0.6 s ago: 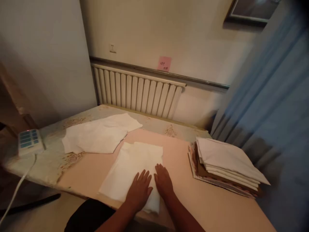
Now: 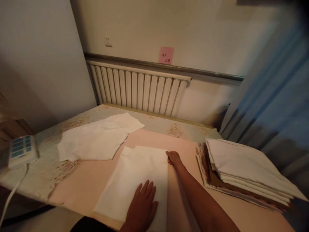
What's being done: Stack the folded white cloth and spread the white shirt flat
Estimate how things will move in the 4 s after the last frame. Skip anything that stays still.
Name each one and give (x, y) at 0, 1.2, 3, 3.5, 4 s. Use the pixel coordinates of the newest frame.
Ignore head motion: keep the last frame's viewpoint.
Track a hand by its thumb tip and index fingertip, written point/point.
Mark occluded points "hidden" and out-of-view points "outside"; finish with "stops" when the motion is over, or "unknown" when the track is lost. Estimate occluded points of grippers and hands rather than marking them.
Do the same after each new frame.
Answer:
folded white cloth: (138, 180) (138, 180) (138, 183) (147, 180) (218, 123)
left hand: (154, 202)/(158, 188) (153, 203)/(157, 189) (110, 191)/(106, 190) (114, 187)/(117, 170) (207, 117)/(202, 115)
right hand: (166, 152)/(167, 154) (165, 159)/(166, 160) (159, 212)/(159, 206) (193, 195)/(187, 182) (269, 126)/(260, 121)

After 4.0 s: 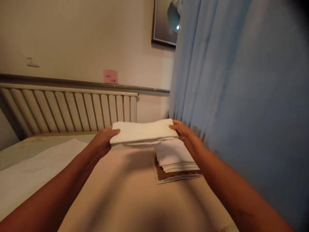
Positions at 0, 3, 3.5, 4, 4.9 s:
folded white cloth: (144, 131) (164, 155) stops
white shirt with black collar: (10, 202) (10, 202) outside (76, 208) (89, 208)

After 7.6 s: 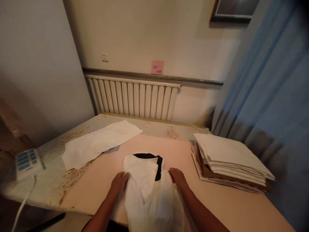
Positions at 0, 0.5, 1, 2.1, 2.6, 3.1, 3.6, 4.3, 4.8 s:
white shirt with black collar: (150, 192) (151, 182) (161, 174) (161, 189) (163, 188) (164, 184) (161, 182) (157, 183) (152, 183)
right hand: (170, 169)/(169, 175) (164, 157)/(163, 158) (185, 161)/(184, 161) (199, 206)/(196, 202) (203, 203)/(201, 202) (198, 201)/(199, 203) (197, 202)/(199, 202) (180, 167)/(181, 170) (151, 149)/(150, 151)

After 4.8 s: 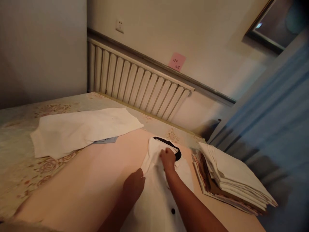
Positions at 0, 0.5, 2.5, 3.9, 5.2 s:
white shirt with black collar: (159, 192) (163, 188) (160, 180) (157, 170) (161, 182)
left hand: (141, 178)/(142, 178) (140, 173)/(139, 171) (133, 174)/(134, 165) (133, 173)/(134, 162) (135, 172)/(135, 167)
right hand: (160, 150)/(160, 152) (138, 166)/(133, 158) (180, 150)/(178, 151) (166, 135)/(164, 133) (188, 173)/(185, 171)

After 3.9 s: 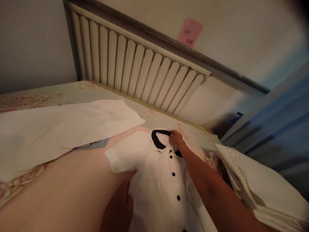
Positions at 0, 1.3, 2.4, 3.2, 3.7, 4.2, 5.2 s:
white shirt with black collar: (162, 184) (164, 200) (163, 212) (167, 217) (167, 218) (164, 222) (165, 229)
left hand: (127, 195)/(131, 174) (129, 196)/(131, 185) outside outside outside outside (126, 210)/(116, 205)
right hand: (172, 134)/(170, 131) (208, 199)/(202, 193) outside outside outside outside outside

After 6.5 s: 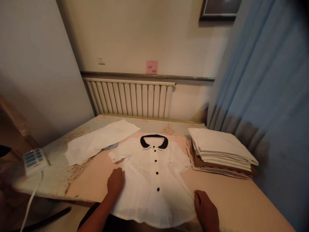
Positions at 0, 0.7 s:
left hand: (122, 171)/(121, 173) (117, 188)/(118, 186)

